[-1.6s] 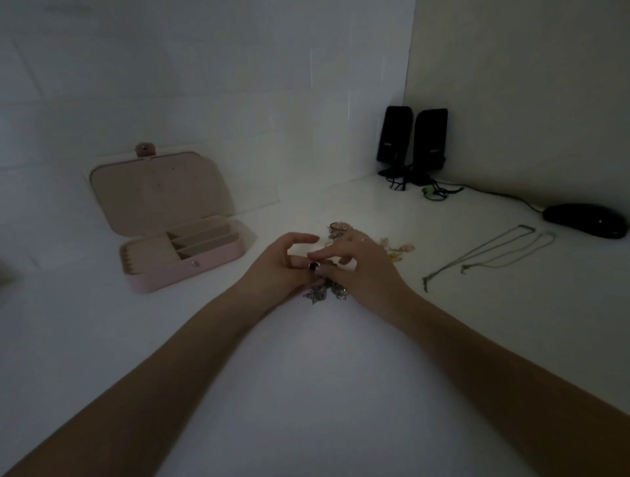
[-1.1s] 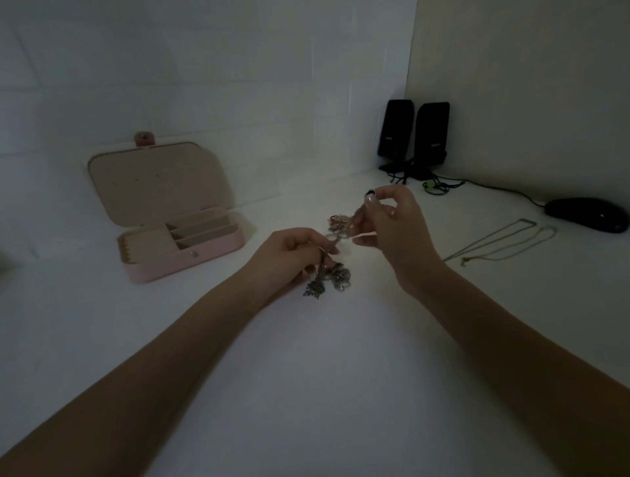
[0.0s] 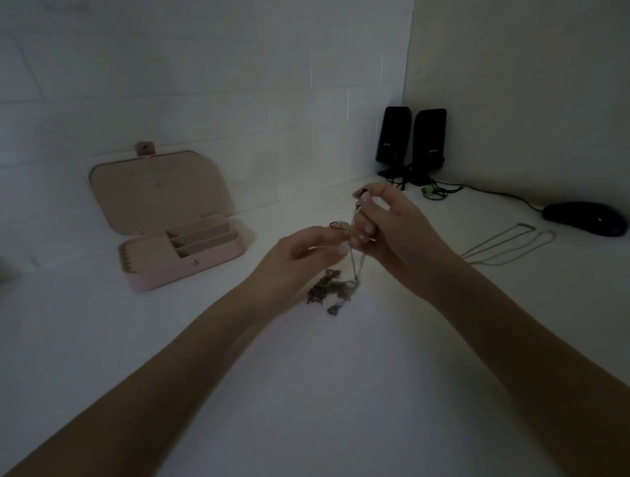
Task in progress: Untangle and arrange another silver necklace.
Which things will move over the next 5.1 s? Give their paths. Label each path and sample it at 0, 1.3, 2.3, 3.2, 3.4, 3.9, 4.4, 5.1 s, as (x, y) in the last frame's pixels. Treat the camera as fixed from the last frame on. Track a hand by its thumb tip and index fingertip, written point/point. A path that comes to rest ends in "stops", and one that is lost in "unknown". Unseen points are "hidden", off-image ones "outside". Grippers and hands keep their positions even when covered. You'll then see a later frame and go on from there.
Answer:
silver necklace with dark ring pendant: (354, 246) (350, 212) (374, 211) (345, 230) (353, 222) (357, 216) (355, 217) (350, 216)
left hand: (345, 247)/(352, 244) (265, 206)/(258, 233) (312, 241)/(314, 256) (347, 249)/(344, 238) (350, 259)/(350, 249) (332, 238)/(332, 247) (332, 250)/(330, 257) (319, 225)/(323, 243)
right hand: (358, 196)/(354, 199) (404, 180)/(406, 183) (409, 166)/(408, 173) (350, 196)/(348, 199) (368, 179)/(368, 182) (383, 173)/(382, 176) (384, 179)/(385, 183) (391, 176)/(391, 181)

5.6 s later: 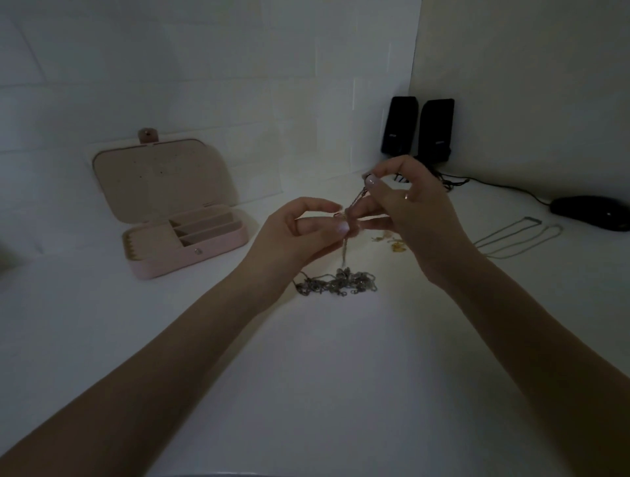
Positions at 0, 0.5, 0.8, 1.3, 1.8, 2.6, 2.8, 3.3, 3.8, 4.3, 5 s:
silver necklace with dark ring pendant: (348, 214) (348, 212) (338, 211) (349, 203) (352, 209) (339, 230) (340, 235) (354, 201) (363, 201) (402, 231) (565, 263)
left hand: (347, 229)/(341, 213) (335, 237)/(345, 240) (340, 233)/(337, 243) (335, 222)/(312, 229) (345, 225)/(350, 214) (342, 223)/(349, 233) (340, 219)/(348, 234) (300, 217)/(305, 227) (292, 218)/(299, 228) (339, 245)/(342, 252) (521, 269)/(518, 281)
right hand: (366, 178)/(367, 179) (353, 190)/(352, 195) (350, 192)/(351, 195) (376, 168)/(381, 174) (365, 178)/(368, 184) (344, 211)/(349, 215) (345, 211)/(352, 217) (407, 172)/(405, 175) (454, 155)/(452, 159) (481, 185)/(480, 185) (602, 228)/(603, 232)

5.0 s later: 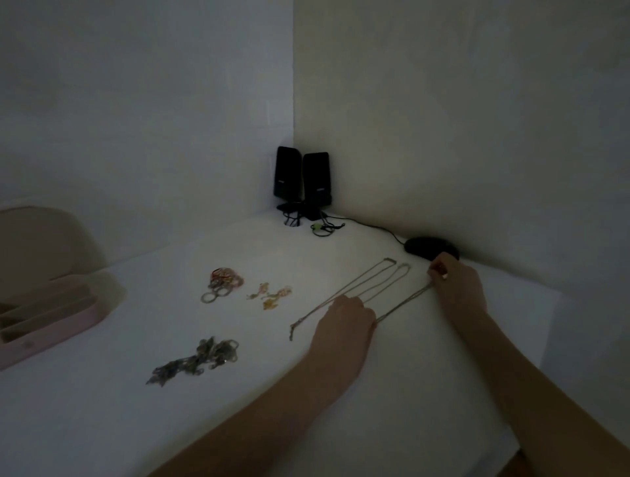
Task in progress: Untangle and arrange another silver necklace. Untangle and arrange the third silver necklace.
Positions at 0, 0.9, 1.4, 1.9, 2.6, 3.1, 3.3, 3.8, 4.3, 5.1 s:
silver necklace with dark ring pendant: (404, 303) (391, 297) stops
thin silver chain necklace: hidden hidden hidden (170, 315) (182, 312) (181, 322) (197, 323) (195, 326) (168, 320) (167, 331)
tangled bunch of silver chains: (197, 360) (197, 360) (181, 354) (180, 347) (172, 365) (167, 374) (172, 373) (171, 370) (163, 374) (151, 388)
left hand: (366, 317)/(367, 327) (395, 340)/(367, 284) (168, 355)/(183, 342) (150, 302)/(151, 322) (166, 310)/(159, 334) (179, 325)/(139, 329) (188, 335)/(185, 325) (175, 318)/(177, 337) (136, 290)/(146, 309) (145, 290)/(158, 305)
right hand: (431, 267)/(433, 270) (406, 265)/(422, 241) (186, 347)/(194, 342) (195, 309)/(192, 306) (206, 272)/(201, 294) (185, 282)/(190, 306) (202, 266)/(206, 292) (197, 283)/(211, 299) (194, 302)/(202, 313) (173, 334)/(175, 334)

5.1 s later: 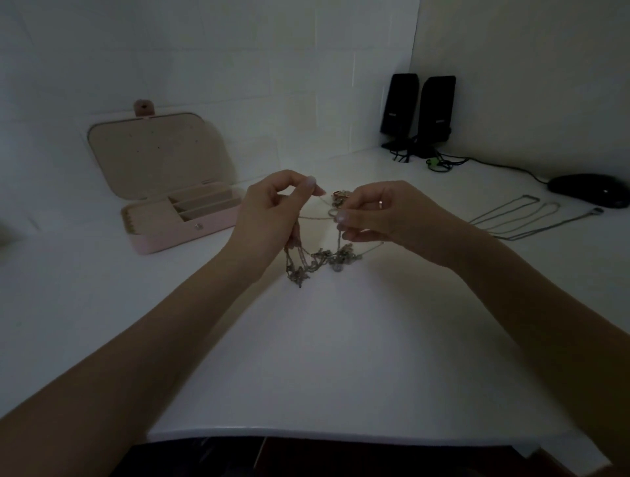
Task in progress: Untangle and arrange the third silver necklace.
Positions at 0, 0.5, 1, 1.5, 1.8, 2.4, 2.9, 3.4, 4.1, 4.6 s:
thin silver chain necklace: (329, 217) (329, 217) (346, 225) (342, 234) (343, 231) (342, 237) (340, 241) (343, 232) (355, 215) (336, 213)
left hand: (313, 176)/(321, 193) (310, 176)/(315, 197) (331, 208)/(326, 221) (347, 221)/(344, 230) (337, 227)/(338, 231) (341, 225)/(343, 227) (337, 234)/(337, 234) (328, 233)/(325, 235) (313, 215)/(313, 219) (302, 199)/(307, 199)
right hand: (335, 220)/(336, 222) (343, 205)/(341, 218) (347, 203)/(353, 220) (343, 206)/(355, 221) (345, 205)/(351, 219) (343, 206)/(355, 219) (339, 212)/(347, 230) (348, 195)/(356, 211) (443, 133)/(421, 149) (374, 189)/(380, 209)

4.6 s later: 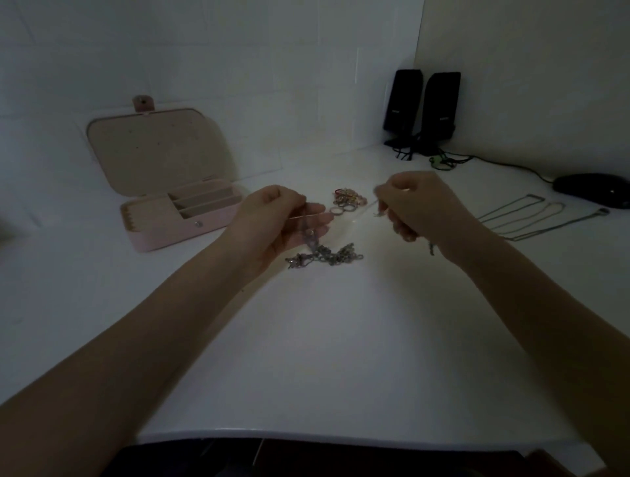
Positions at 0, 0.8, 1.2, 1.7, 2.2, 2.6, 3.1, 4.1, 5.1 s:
thin silver chain necklace: (337, 212) (317, 225) (323, 228) (331, 231) (334, 237) (329, 224) (334, 221) (332, 231) (330, 229)
tangled bunch of silver chains: (325, 256) (319, 258) (323, 258) (325, 258) (328, 258) (326, 258) (326, 258) (318, 261) (312, 264)
left hand: (302, 198)/(307, 197) (304, 188)/(304, 194) (307, 191)/(303, 195) (335, 225)/(333, 214) (323, 224)/(322, 230) (322, 205)/(324, 217) (327, 207)/(327, 222) (324, 216)/(323, 228) (323, 226)/(319, 228)
right hand: (376, 188)/(381, 209) (318, 223)/(313, 236) (325, 219)/(334, 220) (335, 213)/(347, 212) (346, 198)/(343, 211) (326, 225)/(329, 224) (340, 211)/(341, 215) (338, 217)/(345, 216) (337, 207)/(345, 222)

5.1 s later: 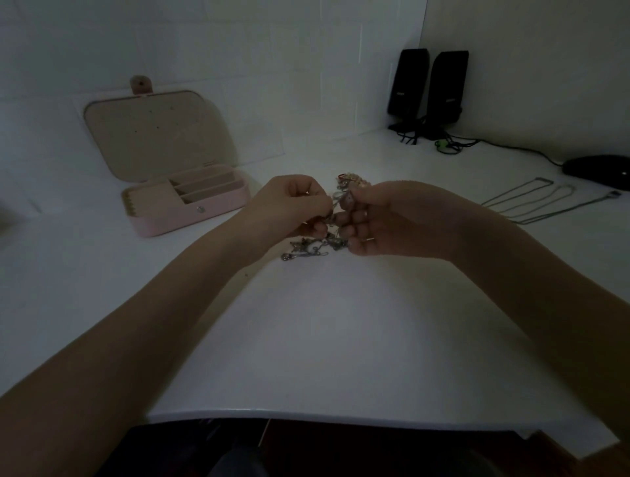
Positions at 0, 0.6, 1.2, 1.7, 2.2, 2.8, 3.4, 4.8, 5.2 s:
thin silver chain necklace: (334, 212) (338, 222) (343, 224) (336, 200) (336, 171) (334, 206) (337, 202) (325, 192) (359, 232)
tangled bunch of silver chains: (317, 245) (327, 242) (330, 241) (324, 234) (334, 229) stops
left hand: (327, 210)/(323, 211) (323, 211)/(337, 218) (316, 217)/(325, 228) (297, 194)/(304, 204) (282, 183)/(291, 196) (320, 188)/(335, 194) (335, 218)/(340, 225) (243, 170)/(252, 178) (224, 152)/(233, 161)
right hand: (341, 190)/(350, 204) (345, 205)/(341, 214) (352, 176)/(352, 192) (367, 152)/(358, 163) (403, 119)/(370, 113) (339, 200)/(348, 207) (367, 147)/(374, 151) (483, 125)/(484, 134) (490, 130)/(485, 139)

